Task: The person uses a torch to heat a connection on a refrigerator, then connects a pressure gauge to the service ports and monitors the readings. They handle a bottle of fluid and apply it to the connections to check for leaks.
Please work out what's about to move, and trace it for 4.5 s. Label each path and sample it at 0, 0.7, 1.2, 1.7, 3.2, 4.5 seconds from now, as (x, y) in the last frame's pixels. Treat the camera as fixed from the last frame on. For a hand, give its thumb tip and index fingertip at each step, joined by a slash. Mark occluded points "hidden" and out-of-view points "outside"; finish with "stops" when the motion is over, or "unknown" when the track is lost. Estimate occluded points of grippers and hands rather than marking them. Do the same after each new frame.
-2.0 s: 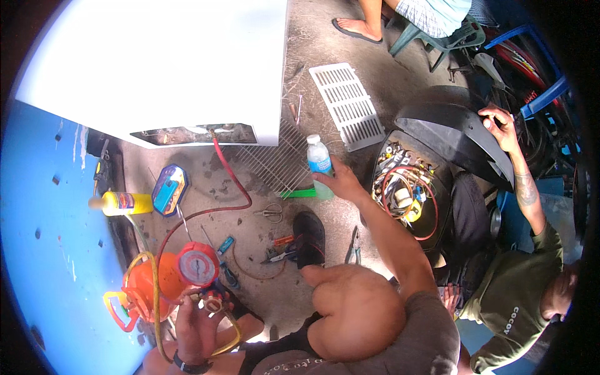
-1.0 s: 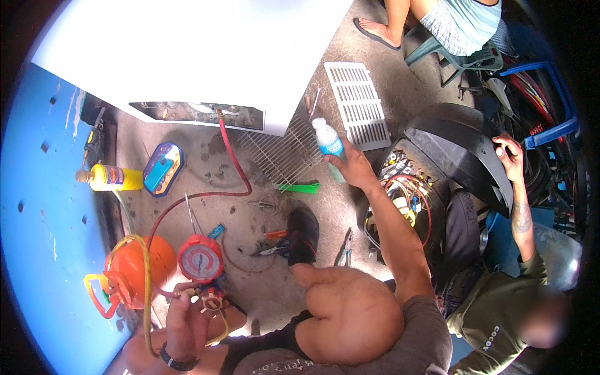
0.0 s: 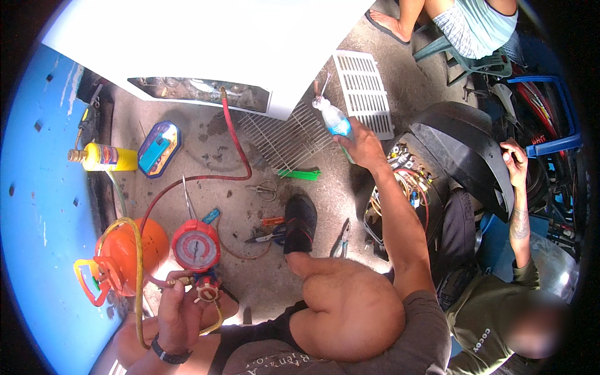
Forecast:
clear plastic bottle with blue label: (337, 126) (338, 125) (352, 95) (352, 92) (364, 96) (248, 111)
right hand: (338, 137)/(348, 122) (337, 136)/(347, 120) (352, 106)/(362, 90) (358, 102)/(365, 88) (360, 104)/(370, 88) (240, 116)/(249, 109)

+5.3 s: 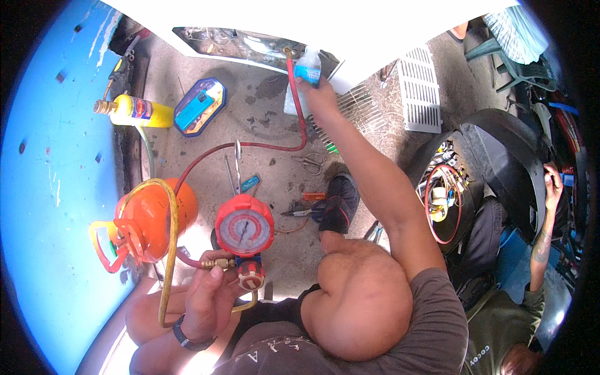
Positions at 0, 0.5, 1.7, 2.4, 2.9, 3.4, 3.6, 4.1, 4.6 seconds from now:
clear plastic bottle with blue label: (304, 78) (300, 85) (304, 82) (306, 77) (306, 79) (304, 84) (306, 85) (302, 82) (309, 94)
right hand: (298, 77)/(304, 76) (292, 90)/(306, 88) (298, 85)/(313, 81) (299, 81)/(317, 76) (304, 77)/(307, 76) (298, 89)/(312, 85) (299, 92)/(318, 83) (296, 87)/(317, 81) (303, 99)/(319, 90)

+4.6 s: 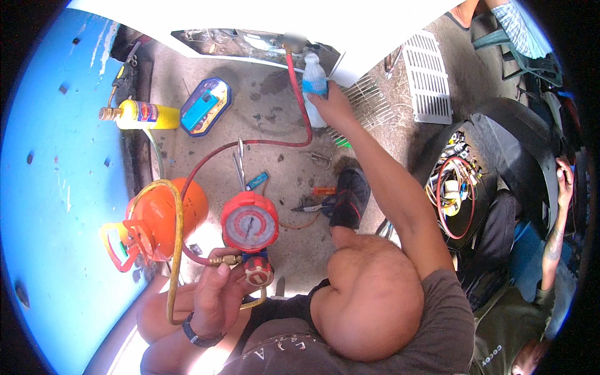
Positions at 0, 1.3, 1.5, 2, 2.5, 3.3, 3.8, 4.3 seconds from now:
clear plastic bottle with blue label: (315, 88) (416, 127) (416, 123) (269, 102) (270, 84) (298, 78) (262, 74) (263, 84)
red pressure gauge manifold with hoses: (251, 233) (268, 227) (264, 231) (274, 242) (267, 245) (270, 247) (266, 245) (264, 246)
left hand: (222, 266)/(238, 252) (240, 261)/(250, 247) (237, 265)/(247, 252) (245, 273)/(253, 259) (237, 274)/(248, 262) (239, 275)/(254, 262) (237, 276)/(247, 263) (234, 277)/(246, 261)
right hand: (309, 94)/(325, 84) (400, 127)/(415, 119) (398, 124)/(412, 114) (258, 107)/(267, 97) (262, 86)/(271, 79) (292, 79)/(308, 67) (254, 74)/(265, 66) (255, 87)/(267, 76)

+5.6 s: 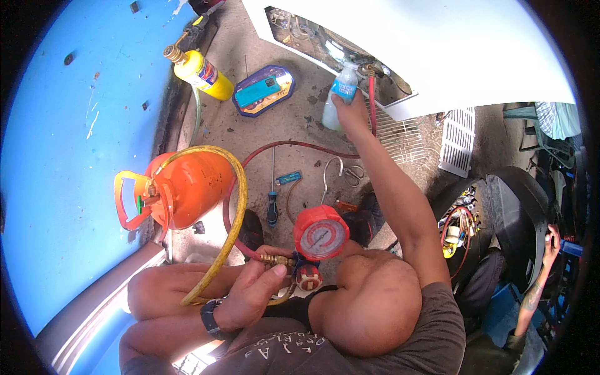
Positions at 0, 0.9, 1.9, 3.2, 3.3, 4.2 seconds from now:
clear plastic bottle with blue label: (340, 96) (345, 101) (354, 88) (324, 83) (324, 86) (347, 96)
left hand: (282, 266)/(292, 254) (278, 267)/(289, 253) (285, 274)/(293, 262) stops
right hand: (336, 94)/(348, 87) (342, 100)/(358, 93) (370, 97)/(381, 86) (336, 79)/(345, 76) (337, 82)/(347, 79) (357, 97)/(374, 90)

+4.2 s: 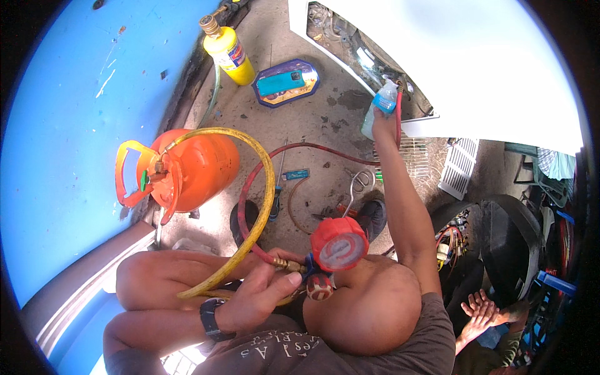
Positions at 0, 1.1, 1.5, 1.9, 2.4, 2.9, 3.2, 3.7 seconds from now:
clear plastic bottle with blue label: (382, 107) (450, 207) (453, 210) (452, 212) (453, 218) (446, 223) stops
red pressure gauge manifold with hoses: (336, 253) (339, 247) (345, 237) (344, 240) (344, 237) (350, 243) (353, 249) (348, 255)
left hand: (296, 276)/(303, 262) (307, 270)/(309, 254) (314, 261)/(316, 247) (312, 263)/(317, 250) (311, 261)/(319, 248) (307, 267)/(323, 254) (309, 268)/(323, 257) (306, 272)/(317, 259)
right hand: (376, 107)/(393, 103) (426, 194)/(440, 201) (415, 190)/(433, 190) (411, 188)/(430, 188) (411, 189)/(428, 195) (345, 279)/(355, 266) (354, 271)/(363, 261) (363, 249)/(368, 243)

